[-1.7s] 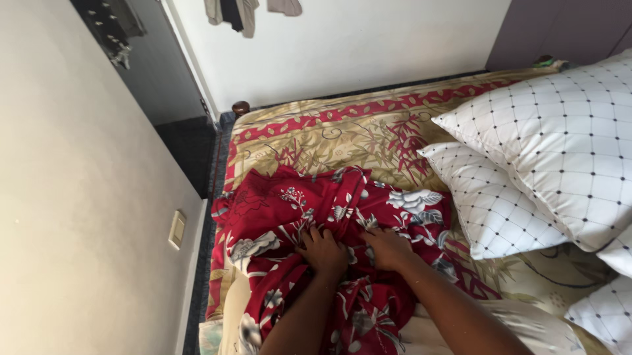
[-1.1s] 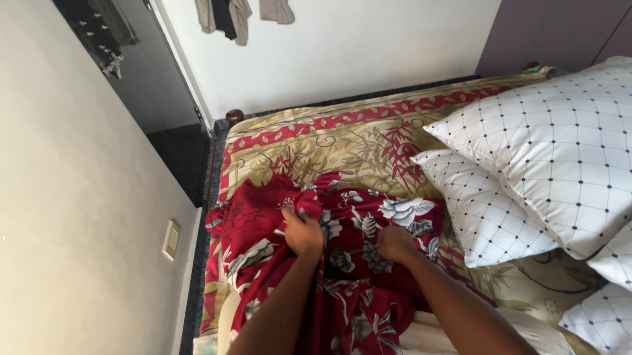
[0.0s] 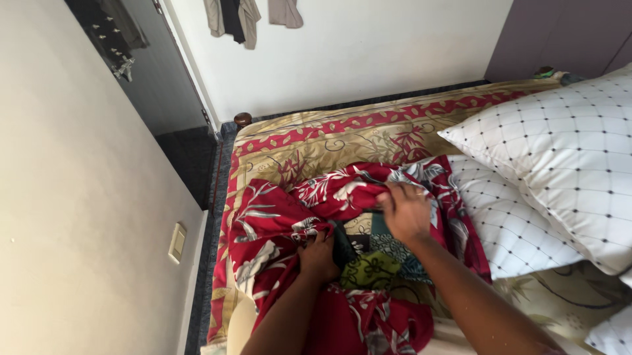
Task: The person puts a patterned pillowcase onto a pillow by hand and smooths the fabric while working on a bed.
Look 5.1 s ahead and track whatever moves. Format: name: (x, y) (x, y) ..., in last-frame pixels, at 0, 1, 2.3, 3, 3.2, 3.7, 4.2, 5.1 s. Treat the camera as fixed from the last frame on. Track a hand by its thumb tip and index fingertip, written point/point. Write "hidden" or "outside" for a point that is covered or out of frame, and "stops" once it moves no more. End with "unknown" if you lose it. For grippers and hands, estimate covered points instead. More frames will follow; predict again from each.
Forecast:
red floral pillowcase: (385, 189) (411, 185) (601, 124) (552, 153) stops
red floral pillowcase: (281, 256) (304, 246) (317, 255) (338, 266) (348, 266) (357, 227) (380, 166) (576, 86)
left hand: (337, 269)/(332, 235) (365, 204)/(325, 177) (353, 194)/(335, 164) (404, 189)/(404, 179) (396, 189)/(392, 168) (339, 238)/(331, 217) (358, 129)/(361, 124) (343, 219)/(339, 203)
right hand: (382, 195)/(389, 182) (409, 137)/(392, 117) (523, 130)/(596, 107) (392, 203)/(382, 151) (389, 197)/(382, 175) (425, 153)/(424, 141) (387, 165)/(391, 105) outside

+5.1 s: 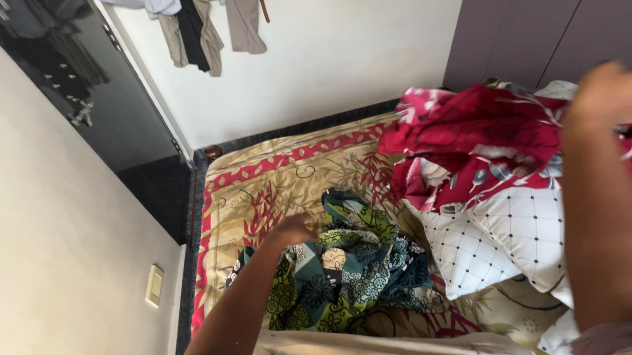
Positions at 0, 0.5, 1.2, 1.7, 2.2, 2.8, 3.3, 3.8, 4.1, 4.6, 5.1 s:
red floral pillowcase: (484, 123) (510, 159) stops
green and teal patchwork pillowcase: (306, 281) (310, 287) (323, 216) (343, 196) (522, 115) stops
green and teal patchwork pillowcase: (387, 251) (387, 251) (387, 251) (387, 251) (369, 250) (364, 253) (395, 254) (463, 288) stops
white lattice-patterned pillow: (603, 285) (603, 285) (603, 285) (603, 285) (603, 285) (603, 285) (603, 285) (603, 285) (603, 285) outside outside
left hand: (316, 241)/(312, 225) (325, 287)/(325, 264) (313, 196)/(310, 191) (304, 125)/(302, 127) (323, 196)/(311, 187) (342, 263)/(337, 263) (351, 202)/(368, 213) (454, 229)/(448, 225) (594, 218)/(575, 201) outside/(592, 218) outside
right hand: outside (361, 282)/(351, 248) (354, 147)/(352, 141) (364, 140)/(364, 127) (530, 97)/(578, 70) (377, 292)/(372, 256) (382, 208)/(381, 186) (474, 220)/(476, 213) (630, 192)/outside outside outside

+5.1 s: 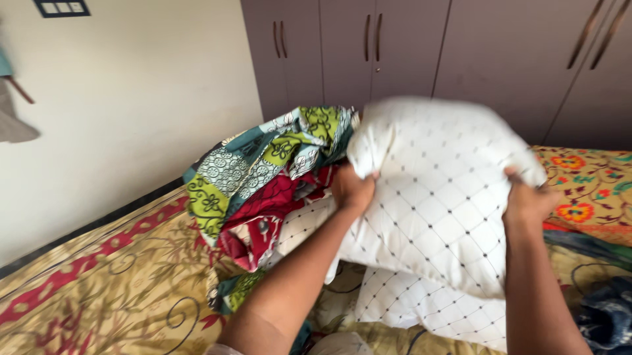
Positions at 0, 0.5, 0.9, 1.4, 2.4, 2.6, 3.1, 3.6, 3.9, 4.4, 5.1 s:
red floral pillowcase: (253, 240) (253, 240) (253, 240) (253, 240) (293, 252) (321, 236) (326, 229) (330, 221) stops
red floral pillowcase: (275, 197) (275, 197) (275, 197) (275, 197) (294, 215) (327, 200) (332, 187) (333, 181) stops
green and teal patchwork pillowcase: (267, 158) (267, 158) (267, 158) (267, 158) (294, 161) (318, 149) stops
green and teal patchwork pillowcase: (240, 296) (240, 296) (240, 296) (240, 296) (240, 296) (240, 296) (240, 296) (316, 293) (285, 311) (329, 254) (329, 254)
white lattice-patterned pillow: (434, 192) (250, 131) (105, 261) (163, 324) (154, 300) (154, 300) (154, 300) (132, 336) (141, 325) (163, 304) (221, 308)
white lattice-patterned pillow: (301, 225) (301, 225) (301, 225) (301, 225) (341, 214) (368, 200) (375, 191) stops
white lattice-patterned pillow: (285, 274) (285, 274) (285, 274) (285, 274) (325, 271) (351, 247) (353, 244) stops
left hand: (377, 175)/(365, 175) (135, 78)/(133, 85) outside (96, 266)/(100, 276) (268, 217)/(289, 236) (300, 205)/(312, 226) (305, 202)/(300, 227) (178, 280)/(164, 267) (60, 339)/(25, 353) (45, 333)/outside (184, 294)/(172, 282)
right hand: (508, 169)/(523, 164) (321, 119)/(354, 103) (150, 280)/(163, 272) outside (314, 272)/(310, 269) (341, 249)/(337, 247) (330, 260)/(332, 266) (329, 286)/(340, 275) (280, 267)/(286, 268) (273, 236)/(288, 246) (200, 307)/(205, 284)

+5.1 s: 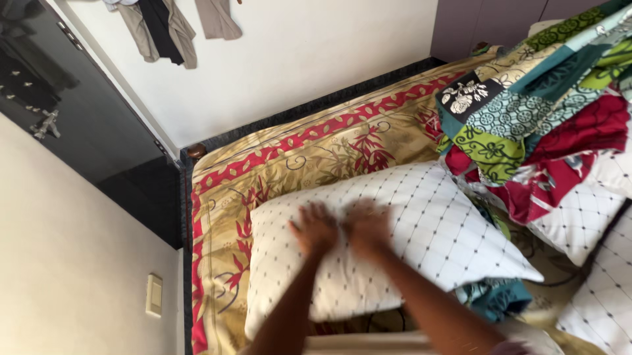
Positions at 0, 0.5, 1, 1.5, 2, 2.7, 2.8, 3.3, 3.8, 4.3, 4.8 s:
white lattice-patterned pillow: (370, 242) (370, 241) (362, 245) (368, 245) (350, 235) (359, 249) (365, 250) (371, 247) stops
left hand: (332, 217)/(319, 202) (338, 224)/(320, 205) (289, 237)/(261, 226) (337, 215)/(330, 200) (302, 195)/(292, 194) (290, 212)/(271, 208) (297, 212)/(282, 205) (331, 232)/(314, 213) (319, 235)/(294, 215) (337, 245)/(320, 223) (344, 249)/(322, 226)
right hand: (345, 234)/(351, 213) (393, 203)/(413, 185) (430, 211)/(456, 198) (348, 207)/(353, 204) (372, 181)/(382, 182) (393, 192)/(406, 180) (391, 193)/(401, 181) (337, 236)/(339, 217) (414, 207)/(435, 191) (348, 244)/(352, 223) (350, 247)/(360, 220)

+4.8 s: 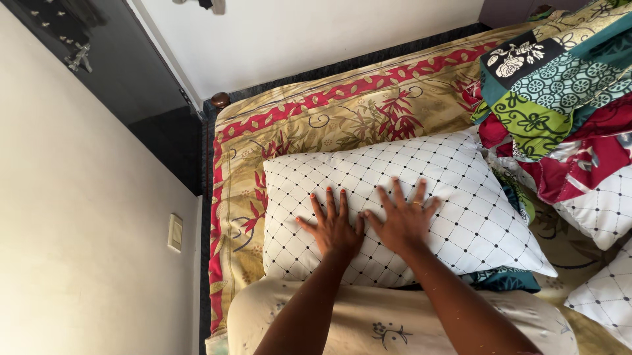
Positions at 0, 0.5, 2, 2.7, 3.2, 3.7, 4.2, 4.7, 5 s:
white lattice-patterned pillow: (390, 210) (385, 191) (349, 195) (349, 157) (344, 144) (341, 156) (353, 192) (356, 188) (350, 151)
left hand: (361, 215)/(341, 190) (350, 195)/(334, 171) (305, 199)/(279, 181) (340, 180)/(328, 160) (339, 159)/(321, 144) (295, 162)/(275, 160) (246, 239)/(259, 217) (256, 203)/(265, 213) (255, 215)/(253, 225)
right hand: (367, 213)/(380, 188) (459, 196)/(488, 187) (442, 186)/(465, 178) (349, 172)/(360, 156) (350, 153)/(362, 141) (402, 152)/(418, 144) (457, 179)/(468, 194) (456, 169)/(462, 178) (438, 94)/(447, 89)

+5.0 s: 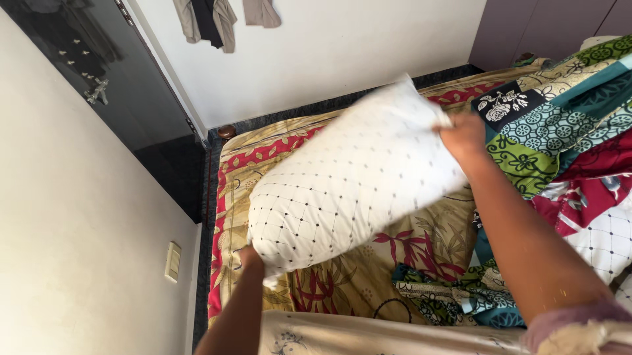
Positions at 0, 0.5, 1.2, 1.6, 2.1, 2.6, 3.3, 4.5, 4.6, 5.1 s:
green and teal patchwork pillowcase: (464, 291) (464, 291) (479, 271) (457, 193) (405, 232) (401, 180) (385, 181) (344, 86) (333, 118) (313, 158)
white lattice-patterned pillow: (351, 182) (350, 186) (352, 202) stops
left hand: (254, 239)/(252, 249) (350, 237)/(358, 248) (403, 275)/(398, 260) (410, 244)/(409, 240) (390, 204)/(385, 202) (267, 164)/(263, 156) (256, 183)/(252, 181) (257, 137)/(263, 134) (269, 162)/(275, 165) (273, 191)/(278, 182)
right hand: (432, 128)/(441, 124) (428, 218)/(431, 217) (465, 236)/(474, 239) (575, 83)/(592, 80) (404, 208)/(407, 187) (576, 117)/(564, 120) (553, 108)/(577, 97) (435, 46)/(444, 32) (409, 130)/(408, 125) (347, 190)/(345, 177)

